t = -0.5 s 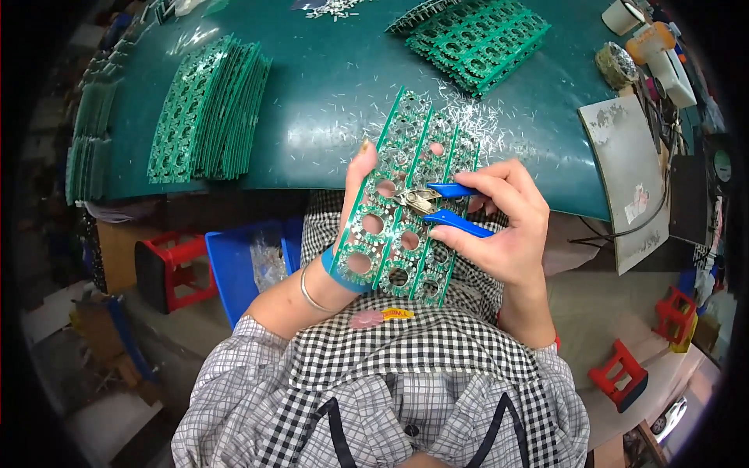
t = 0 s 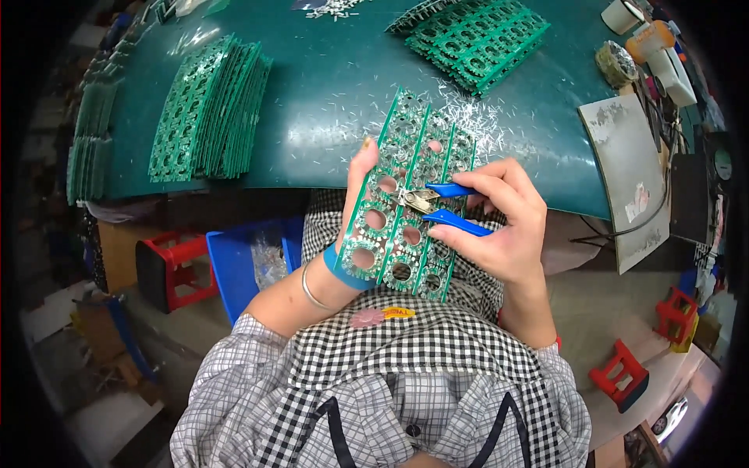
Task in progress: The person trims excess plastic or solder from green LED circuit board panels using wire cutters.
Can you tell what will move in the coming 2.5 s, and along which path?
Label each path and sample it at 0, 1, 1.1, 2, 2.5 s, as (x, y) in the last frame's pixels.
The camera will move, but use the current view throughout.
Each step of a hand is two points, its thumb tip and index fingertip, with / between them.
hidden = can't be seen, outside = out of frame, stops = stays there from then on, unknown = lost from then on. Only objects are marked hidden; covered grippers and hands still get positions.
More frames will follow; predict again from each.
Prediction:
green LED circuit board panel: (411, 198) (410, 194) (408, 193) (411, 182) (408, 181)
blue-handled wire cutters: (442, 205) (445, 220) (437, 229) (429, 238) (439, 250)
left hand: (369, 134)/(441, 148) (367, 131)/(438, 143) (366, 132)/(438, 142) (367, 126)/(438, 134) (364, 125)/(438, 132)
right hand: (436, 225)/(459, 178) (434, 244)/(459, 190) (430, 254)/(453, 199) (423, 264)/(443, 207) (432, 279)/(452, 217)

